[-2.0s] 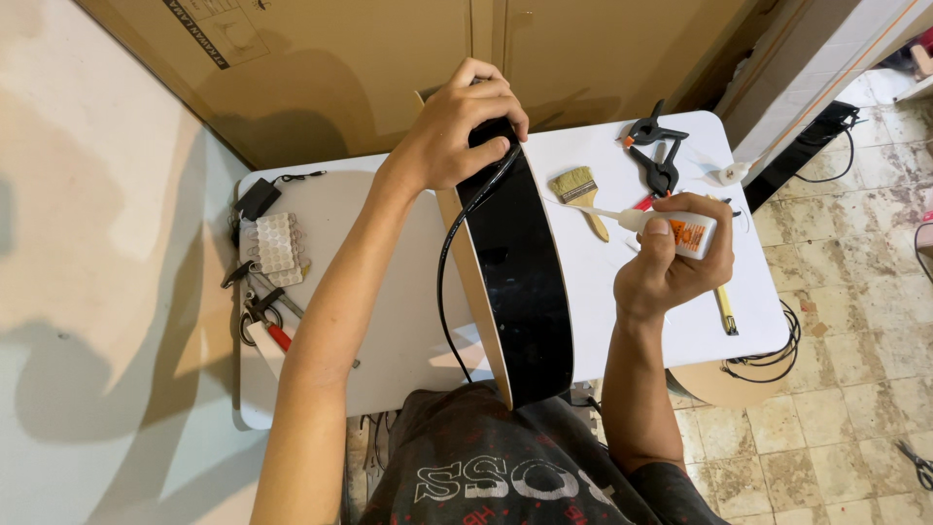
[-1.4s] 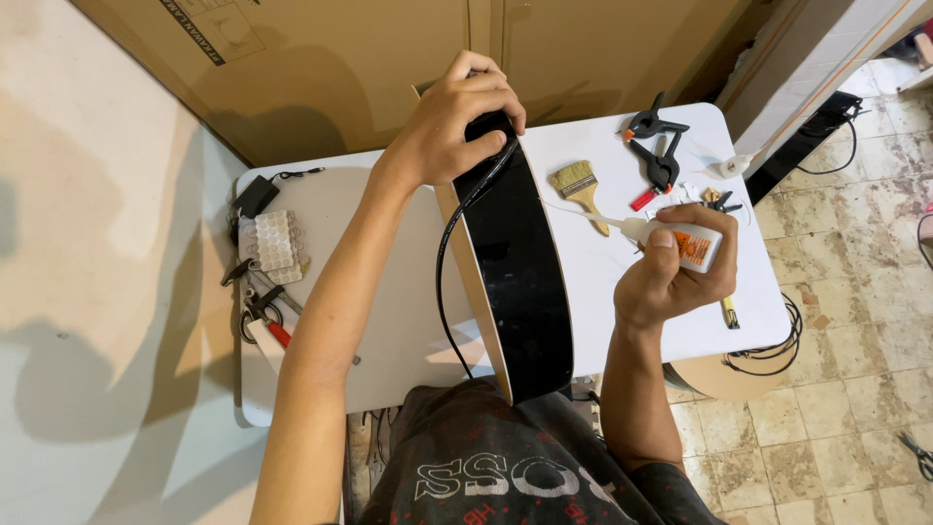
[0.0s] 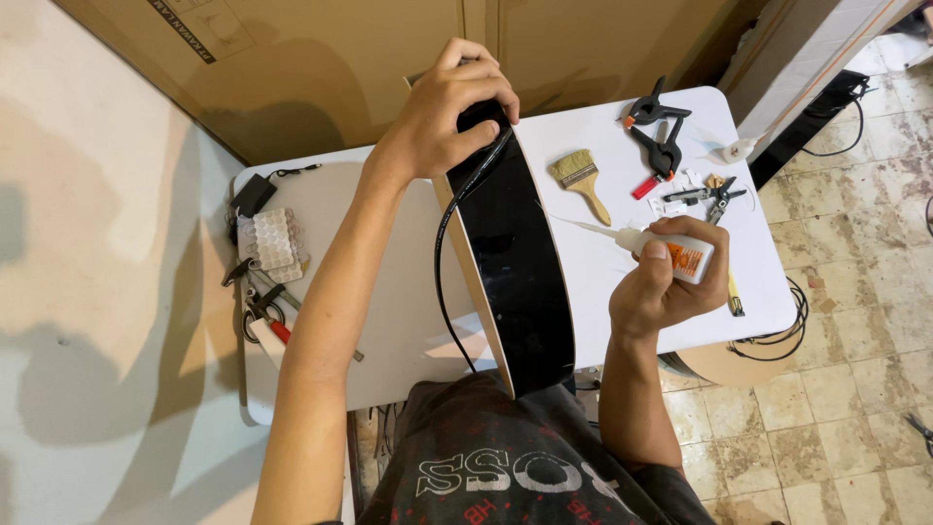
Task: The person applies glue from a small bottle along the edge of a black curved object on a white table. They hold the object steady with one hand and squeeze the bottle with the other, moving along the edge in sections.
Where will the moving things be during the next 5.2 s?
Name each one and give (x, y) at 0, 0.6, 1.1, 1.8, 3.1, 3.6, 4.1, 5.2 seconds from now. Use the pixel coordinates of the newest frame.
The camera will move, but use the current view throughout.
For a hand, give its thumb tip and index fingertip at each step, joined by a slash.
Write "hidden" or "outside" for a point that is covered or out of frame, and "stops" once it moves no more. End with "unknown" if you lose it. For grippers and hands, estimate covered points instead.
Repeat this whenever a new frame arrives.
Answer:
white glue bottle with orange label: (674, 255) (678, 259) (707, 278) (690, 279) (670, 292) (668, 294) (665, 292) (653, 295)
left hand: (492, 127)/(511, 125) (493, 129)/(510, 125) (494, 117)/(529, 120) (556, 184)/(534, 193) (562, 189)/(525, 197) (555, 184)/(526, 196) (553, 169)/(526, 197) (556, 174)/(529, 201)
right hand: (661, 244)/(659, 234) (667, 245)/(667, 234) (701, 267)/(700, 265) (692, 271)/(694, 263) (658, 283)/(676, 271) (658, 284)/(676, 272) (650, 280)/(670, 272) (641, 283)/(657, 274)

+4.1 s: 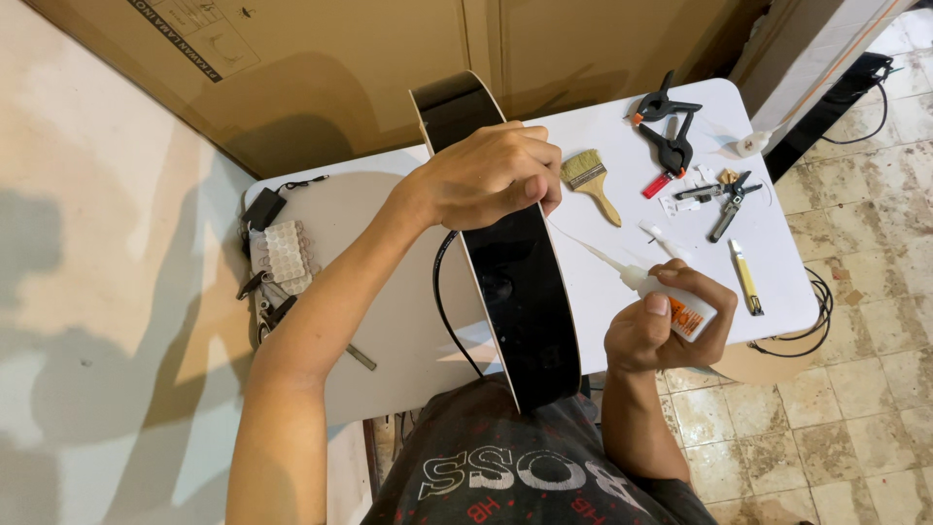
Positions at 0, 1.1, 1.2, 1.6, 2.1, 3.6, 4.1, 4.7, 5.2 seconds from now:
white glue bottle with orange label: (676, 306) (664, 310) (662, 308) (670, 316) (679, 338) (667, 327) (666, 347) (657, 337) (657, 336)
left hand: (554, 190)/(530, 213) (557, 195)/(533, 217) (557, 194)/(533, 218) (557, 191)/(534, 214) (543, 188)/(537, 213) (543, 188)/(539, 214) (544, 175)/(529, 207) (533, 164)/(522, 203) (531, 161)/(523, 201)
right hand: (660, 294)/(682, 285) (651, 298)/(667, 287) (649, 296)/(665, 286) (655, 304)/(674, 293) (669, 328)/(676, 320) (658, 322)/(666, 310) (650, 334)/(672, 327) (639, 328)/(658, 320) (641, 330)/(661, 321)

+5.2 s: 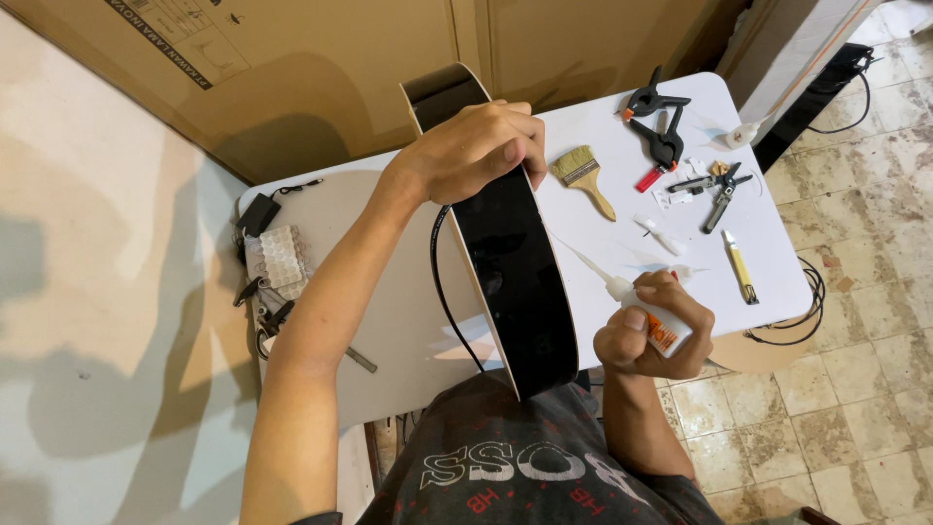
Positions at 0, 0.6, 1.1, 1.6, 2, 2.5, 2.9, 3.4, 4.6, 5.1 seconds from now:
white glue bottle with orange label: (655, 321) (652, 314) (661, 323) (659, 324) (658, 320) (661, 331) (660, 322) (668, 349) (666, 338) (666, 340)
right hand: (639, 315)/(658, 305) (637, 305)/(653, 294) (653, 315)/(662, 304) (648, 317)/(657, 306) (647, 312)/(655, 300) (653, 323)/(661, 315) (649, 316)/(659, 305) (660, 341)/(669, 332) (657, 331)/(664, 320) (659, 333)/(666, 323)

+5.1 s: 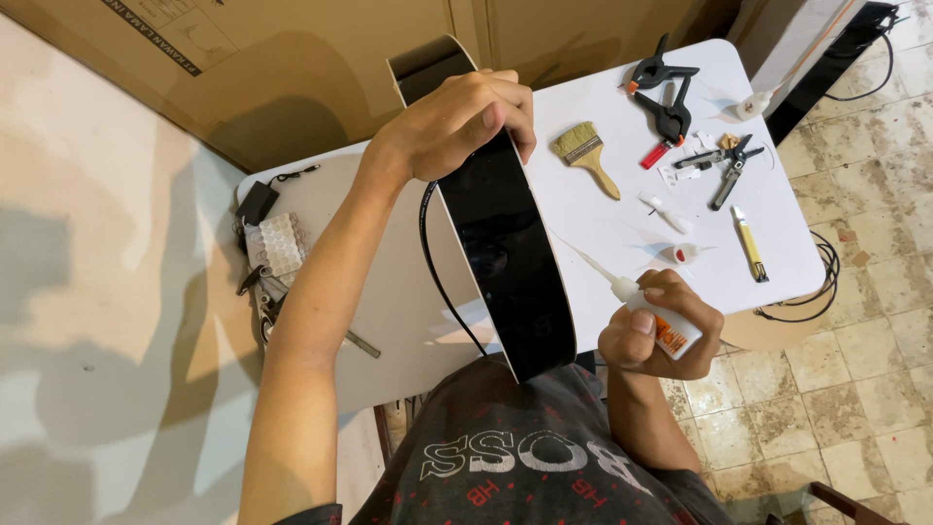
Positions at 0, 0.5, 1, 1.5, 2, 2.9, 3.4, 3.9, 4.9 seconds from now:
white glue bottle with orange label: (663, 322) (661, 331) (663, 328) (667, 330) (667, 336) (671, 335) (674, 339) (672, 334) (616, 309)
left hand: (498, 113)/(517, 168) (499, 112)/(515, 168) (498, 113)/(517, 168) (495, 113)/(517, 168) (495, 113)/(515, 169) (495, 109)/(515, 167) (494, 108)/(515, 167) (495, 109)/(513, 168) (453, 99)/(521, 142)
right hand: (655, 315)/(663, 304) (655, 323)/(666, 313) (656, 319)/(665, 312) (657, 320)/(668, 312) (657, 328)/(669, 320) (661, 325)/(671, 318) (664, 328)/(674, 320) (664, 325)/(673, 317) (604, 309)/(607, 297)

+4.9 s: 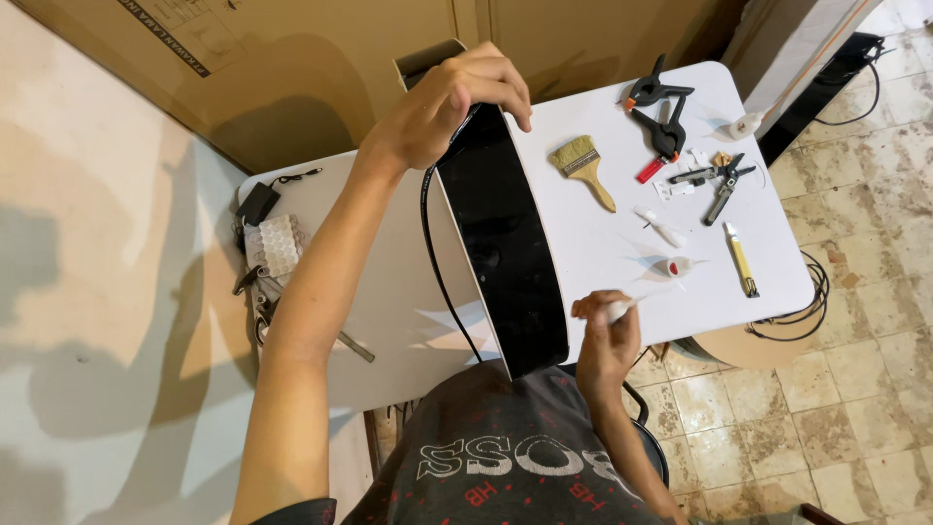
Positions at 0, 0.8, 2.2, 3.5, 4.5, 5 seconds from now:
black curved object with wooden sides and cord: (490, 211) (486, 212) (499, 278) (503, 270) stops
white glue bottle with orange label: (611, 312) (571, 295) (687, 267) (658, 183) (652, 179) (651, 173)
left hand: (463, 94)/(523, 144) (510, 385)/(482, 313) (494, 282)/(495, 242) (492, 299)/(497, 257) (487, 290)/(494, 250) (488, 292)/(494, 250)
right hand: (599, 312)/(602, 301) (547, 332)/(567, 292) (655, 255)/(669, 236) (640, 168)/(637, 158) (637, 167)/(632, 153) (632, 167)/(627, 155)

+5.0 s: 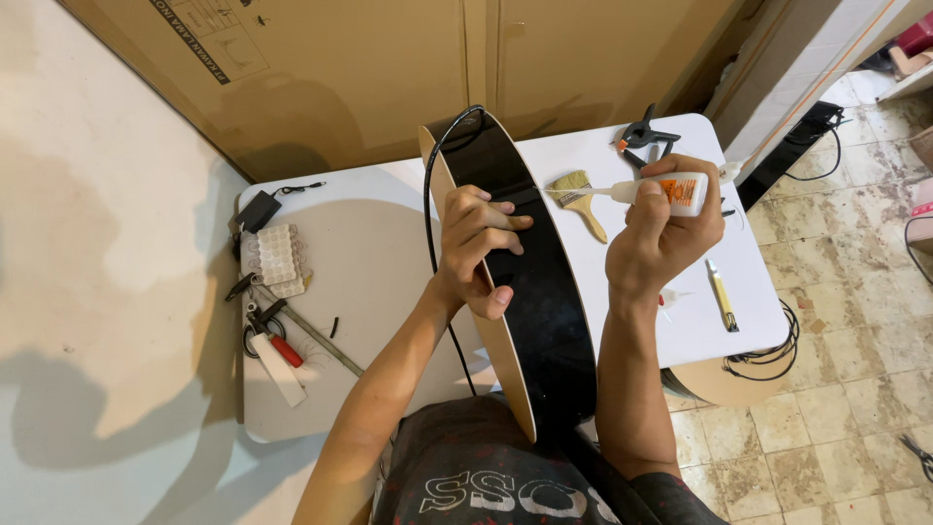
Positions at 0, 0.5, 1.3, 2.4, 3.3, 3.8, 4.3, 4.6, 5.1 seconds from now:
white glue bottle with orange label: (669, 194) (666, 192) (668, 191) (661, 184) (649, 181) (651, 179) (646, 173) stops
right hand: (654, 187)/(647, 177) (651, 183)/(643, 176) (655, 180)/(649, 169) (646, 175)/(641, 163) (638, 170)/(632, 158) (642, 167)/(638, 152) (636, 164)/(629, 151) (637, 160)/(628, 147) (632, 162)/(623, 153)

